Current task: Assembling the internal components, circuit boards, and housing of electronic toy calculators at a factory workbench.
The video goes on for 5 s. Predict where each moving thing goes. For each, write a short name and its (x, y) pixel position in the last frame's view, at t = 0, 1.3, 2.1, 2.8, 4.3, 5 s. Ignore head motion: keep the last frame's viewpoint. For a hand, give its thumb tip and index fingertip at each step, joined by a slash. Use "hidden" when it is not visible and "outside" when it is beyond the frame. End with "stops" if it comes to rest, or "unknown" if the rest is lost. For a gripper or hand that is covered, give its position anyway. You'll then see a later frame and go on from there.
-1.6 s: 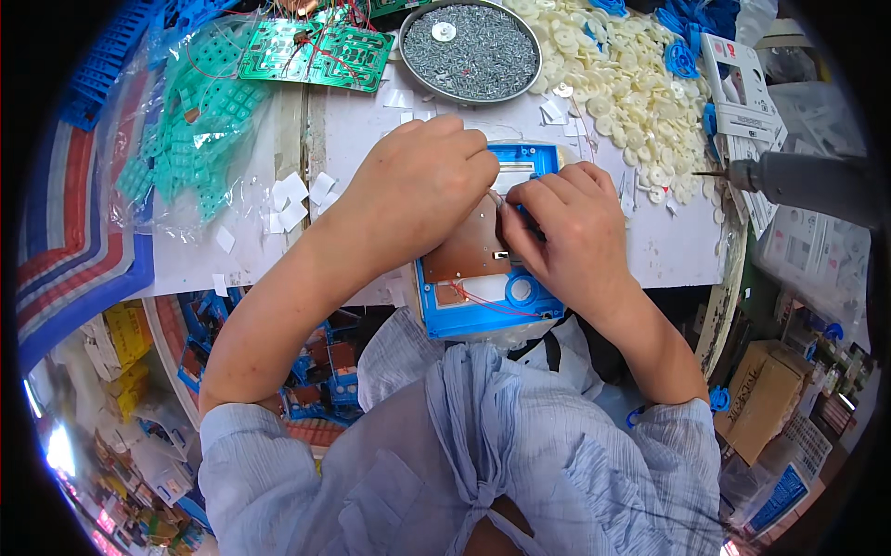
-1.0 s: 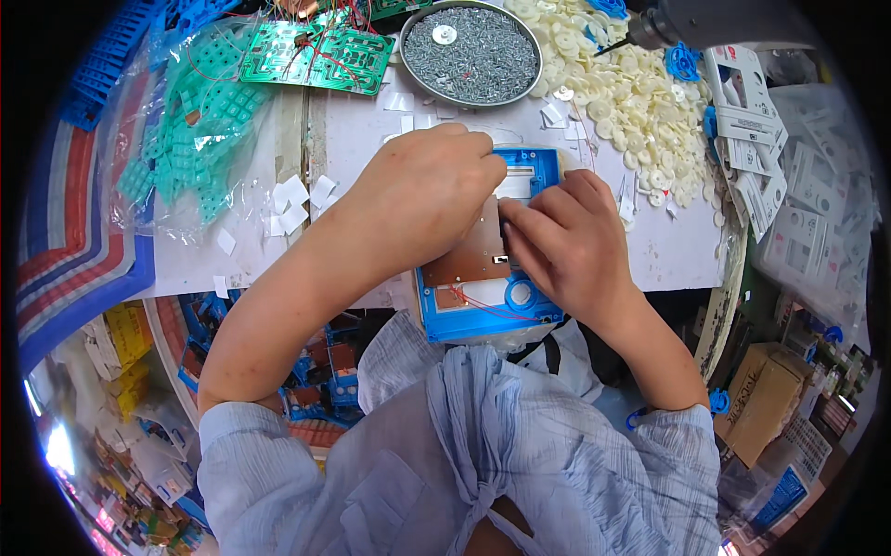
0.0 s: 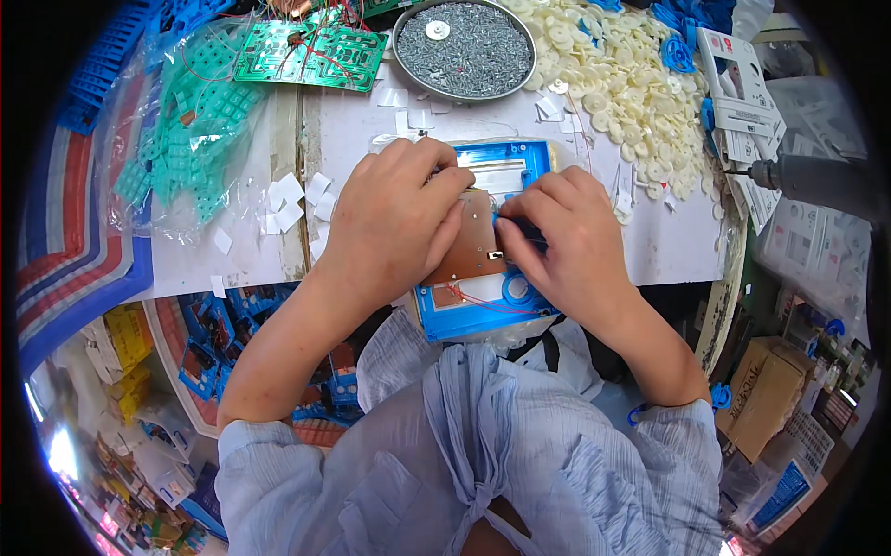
black plastic mechanism: hidden hidden hidden hidden (522, 23) (476, 225)
left hand: (449, 206)/(462, 182) (455, 210)/(471, 187) (442, 157)/(432, 151) (445, 172)/(443, 165) (424, 188)/(423, 176) (439, 205)/(440, 193)
right hand: (511, 227)/(517, 217) (510, 220)/(512, 212) (527, 224)/(516, 203) (483, 190)/(470, 145) (571, 32)/(548, 18) (524, 248)/(503, 177)

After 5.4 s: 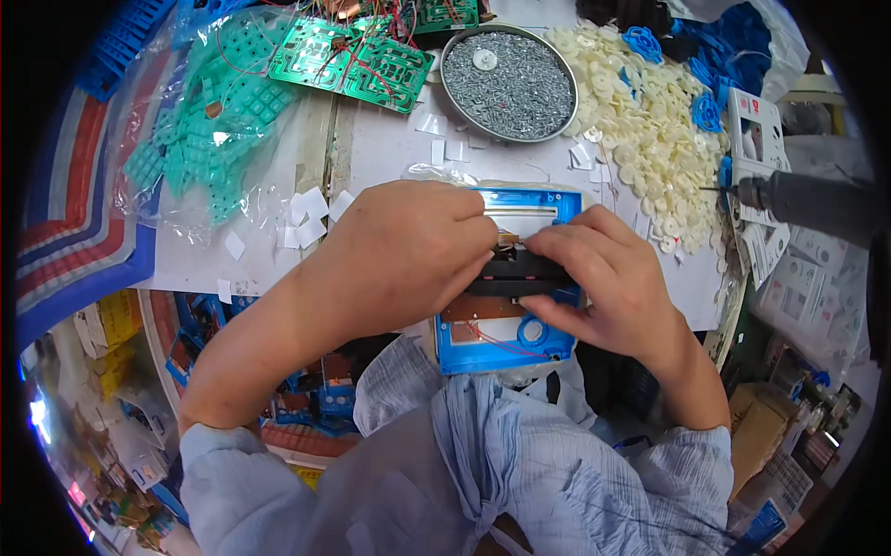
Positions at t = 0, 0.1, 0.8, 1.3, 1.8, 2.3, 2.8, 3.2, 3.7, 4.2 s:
black plastic mechanism: (512, 274) (509, 272) (521, 282) (519, 279) (520, 274) (524, 277) (495, 274) stops
left hand: (477, 257)/(472, 248) (477, 260)/(473, 250) (460, 269)/(456, 263) (458, 267)/(454, 262) (460, 270)/(457, 260) (465, 275)/(460, 263) (472, 255)/(471, 241) (470, 256)/(474, 251) (471, 262)/(474, 252) (474, 265)/(471, 257)

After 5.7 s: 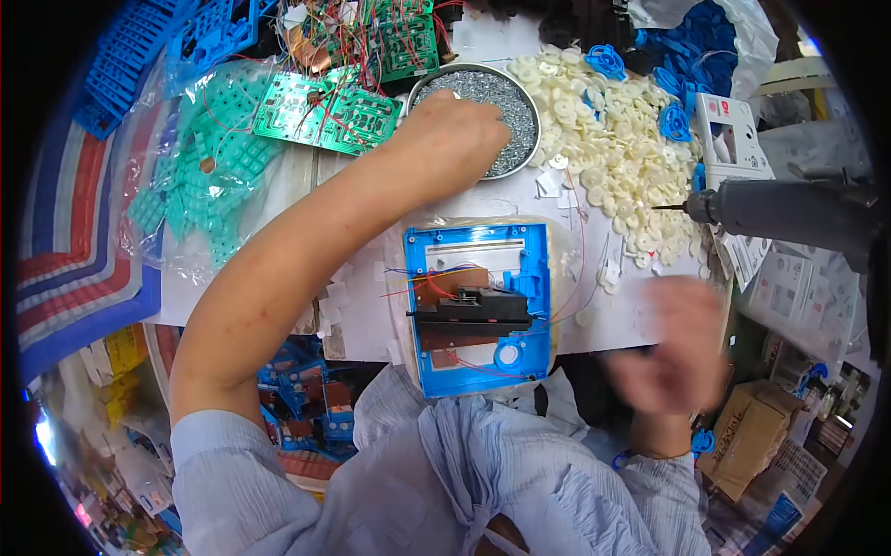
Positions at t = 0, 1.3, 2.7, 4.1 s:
black plastic mechanism: (472, 311) (487, 312) (465, 318) (479, 248)
gray electric screwdriver: (794, 211) (720, 454) (666, 398) (823, 160)
left hand: (492, 153)/(485, 147) (473, 357)/(474, 344) (458, 335)/(455, 303) (455, 309)/(459, 253)
right hand: (624, 355)/(670, 293) (575, 524)/(636, 452) (440, 372)/(486, 322) (516, 279)/(512, 226)

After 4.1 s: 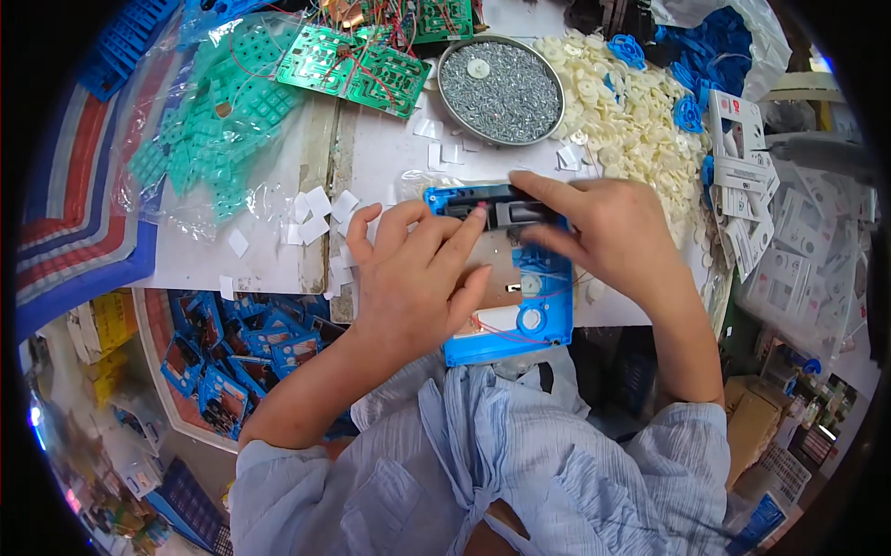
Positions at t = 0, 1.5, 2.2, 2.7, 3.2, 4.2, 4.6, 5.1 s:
blue housing with brown circuit board: (504, 275) (504, 275) (507, 273) (504, 275) (339, 284) hidden hidden hidden
black plastic mechanism: (498, 211) (536, 211) (526, 212) (522, 211) (243, 255) hidden hidden hidden
gray electric screwdriver: (821, 150) (785, 222) (756, 207) (706, 169) (796, 125) (805, 152) stops
plastic-wrapped yellow foam pad: hidden hidden hidden hidden (503, 269) (503, 269) (500, 263) (488, 252)
left hand: (471, 273)/(479, 215) (546, 195)/(535, 186) (510, 235)/(514, 205) (511, 234)/(510, 205) (271, 299)/(235, 217) (292, 363)/(287, 357) (455, 361)/(465, 325) (440, 346)/(472, 297)
right hand: (533, 245)/(529, 193) (738, 223)/(749, 104) (645, 183)/(663, 136) (556, 161)/(579, 155) (741, 99)/(762, 64) (715, 118)/(705, 81) (676, 74)/(674, 55) (668, 70)/(668, 66)

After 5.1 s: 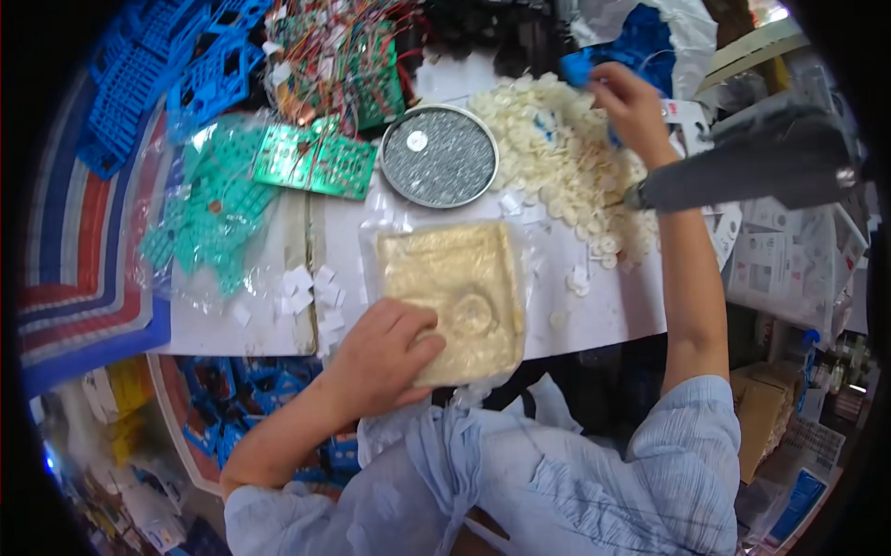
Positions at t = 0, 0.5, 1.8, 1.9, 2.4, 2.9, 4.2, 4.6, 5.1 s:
small round blue plastic part: (576, 68) (490, 342) (474, 296) (468, 299) (467, 303) (467, 303) (467, 303) (467, 303) hidden
empty blue housing panel: hidden hidden hidden hidden (152, 80) (185, 29) (386, 250) (440, 278) (440, 297)
white printed faceplate: hidden hidden (682, 133) (682, 133) (682, 133) (682, 133) (688, 142) (503, 296) (404, 299)
left hand: (421, 389)/(439, 344) (458, 329)/(468, 312) (459, 366)/(474, 325) (429, 345)/(441, 294) (175, 99)/(164, 110) (145, 62)/(141, 69) (338, 271)/(294, 215) (369, 319)/(377, 257) (328, 312)/(349, 306)
right hand: (595, 91)/(594, 87) (535, 348)/(531, 337) (497, 268)/(498, 250) (523, 252)/(521, 232) (606, 252)/(605, 237) (613, 285)/(614, 271) (713, 162)/(713, 152) (574, 340)/(578, 310) (508, 307)/(469, 266)

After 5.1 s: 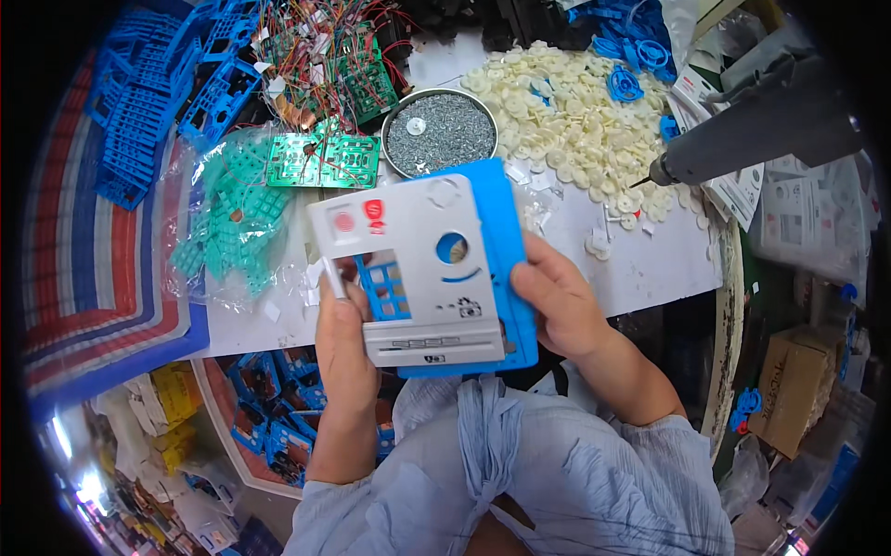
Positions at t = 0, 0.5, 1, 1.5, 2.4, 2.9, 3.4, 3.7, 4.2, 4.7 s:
empty blue housing panel: (445, 270) (446, 256) (438, 260) (410, 274) (416, 260) (411, 270) (395, 258) (399, 254) (432, 262) (459, 304)
white printed faceplate: (412, 275) (426, 280) (418, 286) (399, 302) (409, 286) (409, 296) (391, 282) (399, 275) (427, 290) (452, 343)
left hand: (340, 294)/(363, 288) (362, 301)/(380, 292) (363, 300)/(377, 296) (355, 332)/(362, 321) (359, 291)/(361, 264) (302, 242)/(339, 241) (283, 226)/(324, 230) (297, 232)/(335, 236) (358, 310)/(369, 293) (362, 300)/(368, 312)
right hand: (511, 272)/(473, 238) (515, 252)/(476, 224) (486, 275)/(463, 242) (448, 304)/(436, 246) (463, 295)/(447, 227) (459, 300)/(438, 231) (461, 343)/(427, 243) (468, 329)/(442, 231) (487, 273)/(466, 207) (532, 288)/(512, 258)

